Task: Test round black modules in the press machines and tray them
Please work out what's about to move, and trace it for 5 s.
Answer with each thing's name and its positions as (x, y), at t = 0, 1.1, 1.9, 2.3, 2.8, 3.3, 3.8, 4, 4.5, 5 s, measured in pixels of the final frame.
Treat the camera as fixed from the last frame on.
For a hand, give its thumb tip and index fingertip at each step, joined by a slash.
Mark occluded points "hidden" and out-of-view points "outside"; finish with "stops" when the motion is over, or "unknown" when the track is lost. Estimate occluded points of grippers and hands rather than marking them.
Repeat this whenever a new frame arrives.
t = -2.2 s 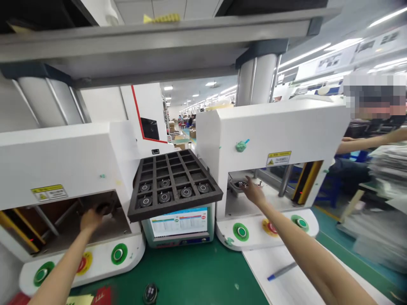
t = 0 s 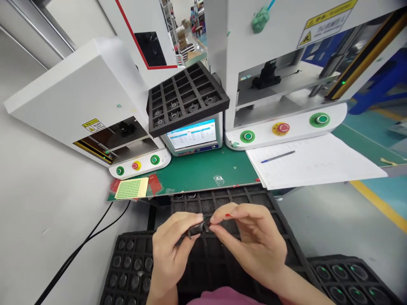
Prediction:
round black module: (198, 229) (204, 233) (195, 224) (150, 203) (176, 211) (192, 213) (193, 216) (193, 217) (196, 218) (205, 200)
clear protective film: (219, 180) (219, 180) (219, 180) (219, 180) (211, 175) (201, 224) (201, 215) (200, 216) (199, 217) hidden
small red tape piece: (228, 215) (226, 226) (221, 233) (218, 217) (215, 202) (212, 191) (217, 193) (219, 193) hidden hidden
left hand: (195, 230)/(203, 220) (200, 234)/(209, 224) (193, 226)/(197, 218) (151, 202)/(149, 200) (180, 208)/(179, 209) (195, 209)/(196, 208) (195, 215)/(196, 205) (196, 215)/(196, 205) (199, 215)/(198, 217) (207, 199)/(204, 198)
right hand: (213, 226)/(230, 218) (219, 229)/(226, 229) (217, 219)/(219, 240) (219, 179)/(219, 175) (208, 171)/(211, 163) (205, 215)/(214, 195) (205, 214)/(217, 195) (206, 213)/(220, 196) (219, 198)/(228, 189) (223, 218)/(223, 214)

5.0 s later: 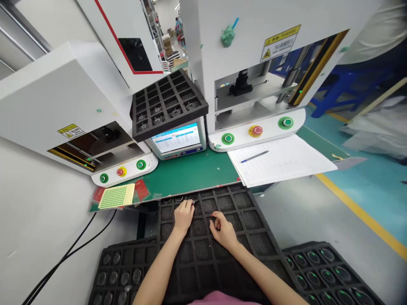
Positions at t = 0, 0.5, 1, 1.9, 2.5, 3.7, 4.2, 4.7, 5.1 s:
round black module: hidden hidden hidden (154, 283) (169, 279) (186, 269) (194, 276) (187, 282) (200, 289)
clear protective film: hidden hidden hidden hidden (171, 279) (195, 198) (193, 202) stops
small red tape piece: hidden hidden hidden hidden hidden hidden (189, 249) (198, 255) (199, 257)
small red tape piece: hidden hidden hidden hidden hidden (195, 183) (193, 234) (201, 240) (209, 245)
left hand: (193, 201)/(191, 201) (195, 197)/(197, 194) (186, 216)/(186, 208) (157, 280)/(153, 277) (158, 275)/(168, 262) (182, 271)/(188, 253) (200, 297)/(190, 256) outside/(187, 265) outside/(198, 269)
right hand: (208, 219)/(209, 215) (219, 223)/(220, 221) (222, 228)/(226, 226) (215, 231)/(229, 230) (213, 238)/(220, 229) (196, 198)/(195, 185) (196, 268)/(195, 236) (197, 258)/(202, 241) (204, 258)/(208, 248)

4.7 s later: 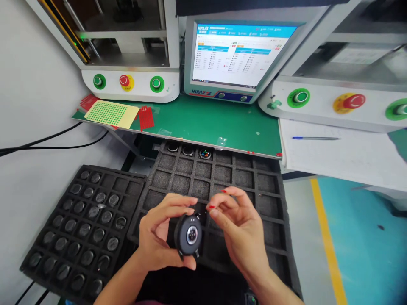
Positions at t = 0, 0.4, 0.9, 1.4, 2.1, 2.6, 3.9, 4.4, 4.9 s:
round black module: (189, 235) (204, 247) (204, 248) (205, 248) (204, 231) (207, 230) (198, 215) (201, 221) (207, 225)
small red tape piece: (211, 208) (212, 211) (212, 220) (213, 223) (218, 240) (215, 241) (198, 208) (204, 215) (210, 222)
small red tape piece: (224, 191) (237, 202) (236, 199) (235, 196) (240, 217) (236, 216) (224, 197) (207, 201) (219, 214)
left hand: (205, 282)/(197, 215) (218, 284)/(211, 224) (218, 291)/(211, 225) (217, 293)/(214, 226) (215, 253)/(214, 210) (216, 252)/(215, 213) (197, 212)/(210, 215) (207, 228)/(214, 231) (213, 231)/(221, 233)
right hand: (209, 210)/(222, 193) (216, 214)/(238, 205) (213, 214)/(244, 199) (212, 215)/(234, 198) (216, 232)/(242, 219) (215, 235)/(236, 220) (222, 213)/(226, 200) (207, 218)/(210, 207) (213, 221)/(221, 216)

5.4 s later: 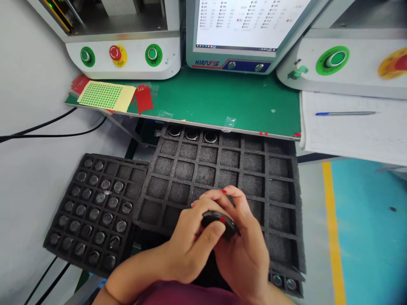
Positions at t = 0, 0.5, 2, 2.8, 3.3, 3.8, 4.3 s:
round black module: (219, 223) (212, 225) (202, 105) stops
round black module: hidden hidden (99, 168) (119, 166) (192, 200) (195, 196) (197, 196)
clear protective film: hidden hidden hidden (117, 166) (196, 200) (201, 197) (203, 196)
small red tape piece: (224, 192) (242, 200) hidden hidden (217, 178) (218, 181) hidden
left hand: (221, 222)/(230, 229) (203, 197)/(219, 222) (111, 161)/(109, 159) (110, 162)/(124, 163) (186, 196)/(199, 189) (200, 197)/(204, 192) (198, 196)/(202, 188)
right hand: (235, 203)/(230, 198) (210, 245)/(248, 202) (211, 181)/(209, 183) (210, 176)/(209, 174) (209, 194)/(218, 181) (210, 194)/(218, 184) (205, 194)/(214, 177)

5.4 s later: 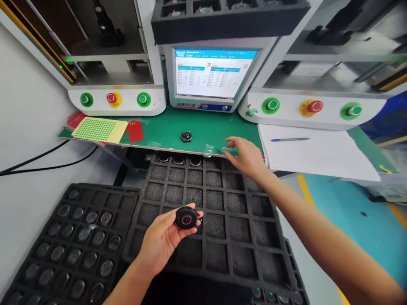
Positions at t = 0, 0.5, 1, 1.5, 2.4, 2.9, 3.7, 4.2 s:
round black module: (186, 218) (188, 222) (198, 239) (194, 242) (199, 243) (197, 244) (188, 236) (193, 235)
small red tape piece: hidden hidden (199, 205) hidden hidden hidden (191, 226) hidden
left hand: (180, 211)/(192, 207) (182, 219)/(184, 207) (208, 273)/(196, 222) (204, 271)/(199, 218) (205, 267)/(205, 222) (206, 275)/(205, 220) (193, 228)/(196, 241) (199, 241)/(207, 241)
right hand: (225, 151)/(224, 141) (209, 194)/(211, 172) (202, 238)/(200, 207) (208, 238)/(211, 245) (204, 252)/(210, 263) (201, 249)/(206, 247) (201, 226)/(190, 217) (198, 226)/(191, 222)

